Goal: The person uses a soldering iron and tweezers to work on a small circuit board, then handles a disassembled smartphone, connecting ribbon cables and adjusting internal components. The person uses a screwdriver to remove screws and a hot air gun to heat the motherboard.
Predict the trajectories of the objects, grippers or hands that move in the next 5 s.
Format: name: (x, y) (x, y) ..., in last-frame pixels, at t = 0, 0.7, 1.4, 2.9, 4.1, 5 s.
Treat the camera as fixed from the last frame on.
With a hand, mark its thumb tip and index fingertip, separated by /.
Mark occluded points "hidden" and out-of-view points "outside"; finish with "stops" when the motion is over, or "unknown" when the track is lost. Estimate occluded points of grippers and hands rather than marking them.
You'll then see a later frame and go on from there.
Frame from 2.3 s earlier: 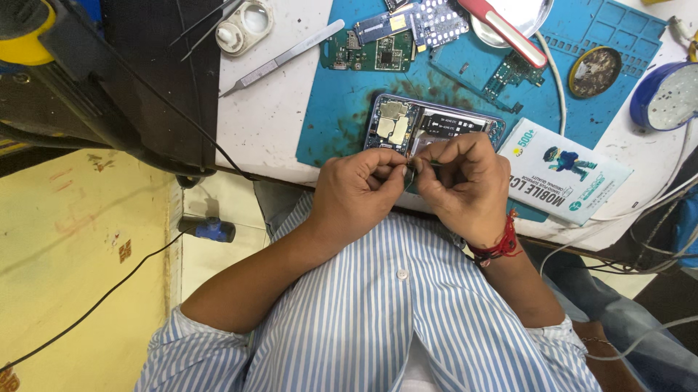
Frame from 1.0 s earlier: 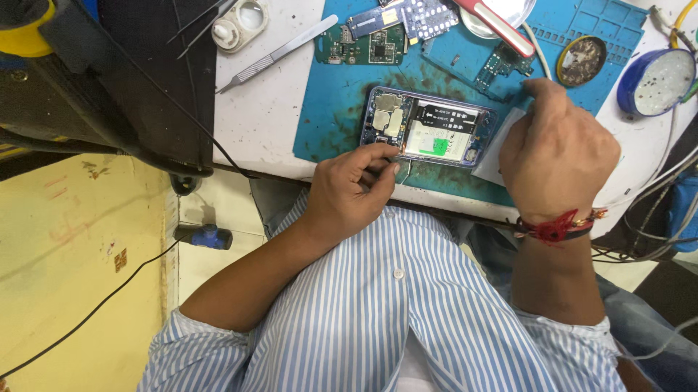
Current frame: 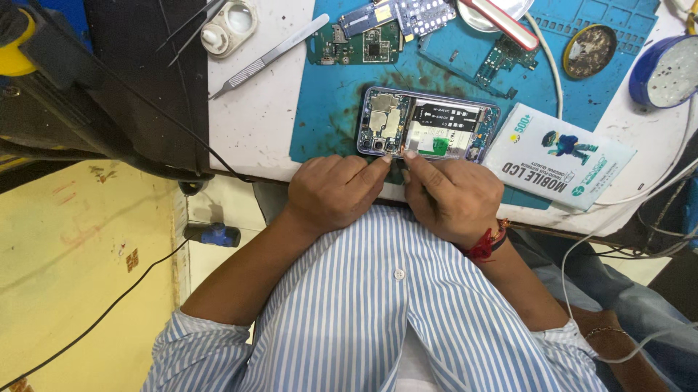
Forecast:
opened blue smartphone: (426, 126) (426, 126) (426, 126) (416, 150) (429, 185) (434, 174)
left hand: (380, 172)/(386, 157) (376, 166)/(390, 148) (384, 165)/(371, 170) (388, 199)/(357, 130) (419, 274)/(378, 181) (410, 243)/(434, 174)
right hand: (413, 174)/(407, 153) (408, 170)/(401, 146) (411, 171)/(419, 165) (473, 157)/(484, 136) (423, 231)/(454, 170) (413, 254)/(470, 193)

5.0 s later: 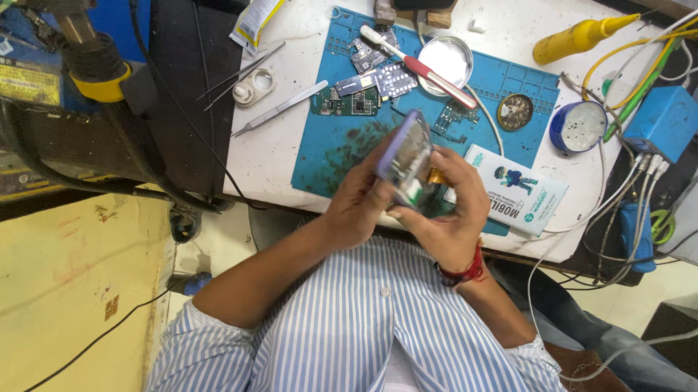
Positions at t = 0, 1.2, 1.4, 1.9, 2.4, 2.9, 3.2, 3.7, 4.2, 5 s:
opened blue smartphone: (408, 163) (399, 227) (401, 226) (403, 222) (406, 220) (406, 219) (406, 219) (405, 217) (403, 214) (451, 212)
left hand: (388, 186)/(405, 142) (400, 228)/(402, 190) (400, 226)/(403, 187) (404, 223)/(407, 183) (408, 220)/(410, 180) (409, 219)/(411, 178) (409, 219)/(411, 179) (407, 217)/(409, 178) (405, 215)/(406, 175) (383, 204)/(381, 168)
right hand: (393, 213)/(431, 158) (389, 307)/(409, 268) (398, 286)/(413, 267) (392, 283)/(418, 262) (397, 277)/(421, 261) (397, 275)/(421, 260) (402, 272)/(422, 261) (400, 268)/(420, 258) (392, 276)/(420, 252) (458, 243)/(459, 214)

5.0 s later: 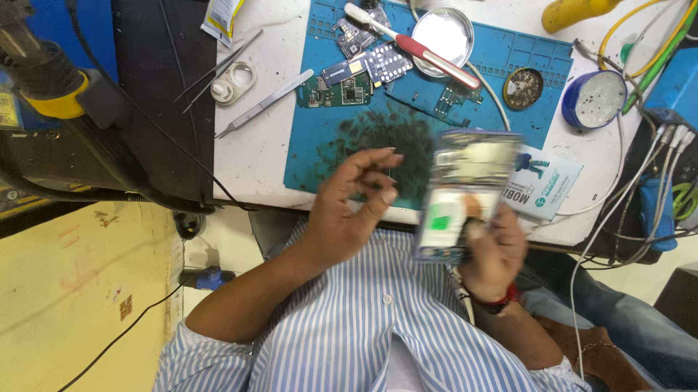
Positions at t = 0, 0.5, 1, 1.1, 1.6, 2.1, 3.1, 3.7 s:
opened blue smartphone: (467, 196) (567, 219) (680, 245) (641, 195) (407, 171) (375, 163) stops
straight silver tweezers: (265, 103) (265, 103) (265, 103) (265, 103) (265, 103) (265, 103) (478, 228) (460, 217)
left hand: (391, 193)/(387, 153) (364, 171)/(362, 151) (325, 140)/(317, 121) (346, 151)/(340, 134) (390, 230)/(383, 146) (315, 145)/(300, 104) (381, 207)/(364, 142) (379, 194)/(368, 138)

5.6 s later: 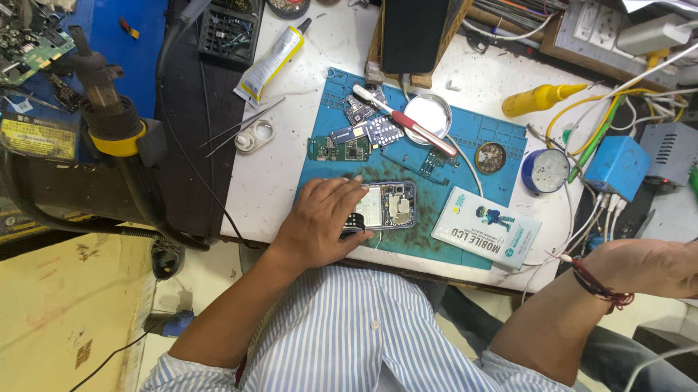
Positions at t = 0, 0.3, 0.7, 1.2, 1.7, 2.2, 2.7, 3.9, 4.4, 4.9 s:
opened blue smartphone: (371, 206) (371, 209) (373, 223) (374, 247) (364, 247) (363, 240) (364, 254) (356, 252) (353, 245) (357, 253)
straight silver tweezers: hidden outside (592, 265) (531, 315) (457, 339) (445, 327) (432, 360) (452, 357) (453, 349) (452, 348)
left hand: (370, 234)/(362, 186) (372, 238)/(362, 190) (373, 250)/(365, 203) (373, 274)/(370, 231) (365, 276)/(360, 232) (367, 271)/(360, 226) (362, 281)/(355, 241) (379, 289)/(384, 271) (376, 279)/(374, 268) (383, 281)/(381, 272)

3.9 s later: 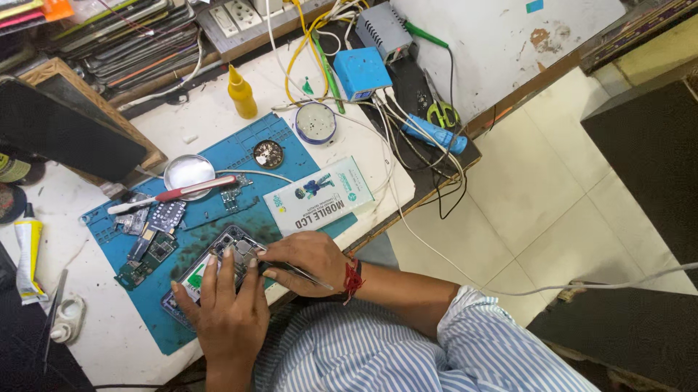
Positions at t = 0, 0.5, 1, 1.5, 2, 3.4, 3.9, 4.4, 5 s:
opened blue smartphone: (215, 272) (211, 269) (207, 272) (209, 268) (209, 266) (200, 245) (188, 237) (193, 237) (194, 234)
straight silver tweezers: (297, 271) (289, 268) (285, 267) (284, 266) (276, 264) (264, 245) (261, 236) (265, 244) (261, 251)
left hand: (259, 280)/(252, 264) (251, 276)/(243, 269) (245, 271)/(240, 267) (239, 288)/(233, 289) (216, 299)/(205, 298) (221, 266)/(171, 241) (213, 255)/(166, 230) stops
right hand: (270, 274)/(263, 253) (260, 271)/(253, 250) (260, 272)/(253, 252) (260, 272)/(253, 252) (255, 266)/(249, 247) (249, 249)/(241, 236) (245, 237)/(240, 230) (249, 242)/(238, 236) (248, 249)/(233, 247)

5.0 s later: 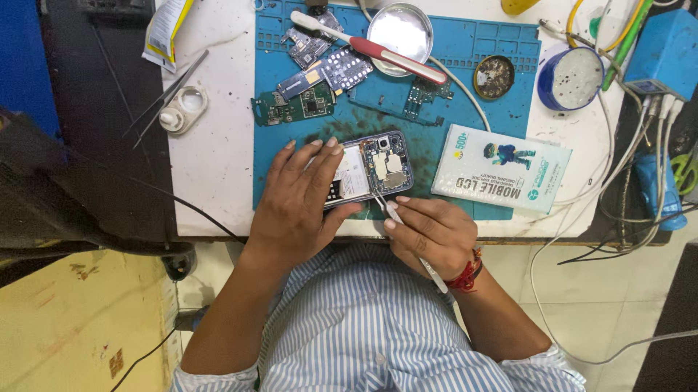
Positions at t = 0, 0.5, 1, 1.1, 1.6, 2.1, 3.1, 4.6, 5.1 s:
opened blue smartphone: (354, 170) (357, 172) (359, 174) (359, 173) (362, 170) (359, 158) (367, 173) (366, 193) (353, 189)
straight silver tweezers: (412, 244) (399, 249) (450, 249) (459, 246) (481, 224) (480, 222) (494, 227) (485, 215) (468, 146)
left hand: (359, 210)/(335, 150) (360, 210)/(341, 154) (364, 209)/(342, 150) (363, 210)/(343, 151) (365, 206)/(344, 154) (362, 187)/(337, 149) (377, 213)/(357, 137) (372, 224)/(366, 164) (366, 223)/(339, 159)
right hand: (393, 224)/(388, 219) (379, 245)/(373, 231) (427, 236)/(442, 224) (441, 234)/(459, 216) (464, 214)/(489, 197) (466, 216)/(490, 196) (478, 222)/(500, 201) (466, 211)/(494, 182) (443, 154)/(485, 113)

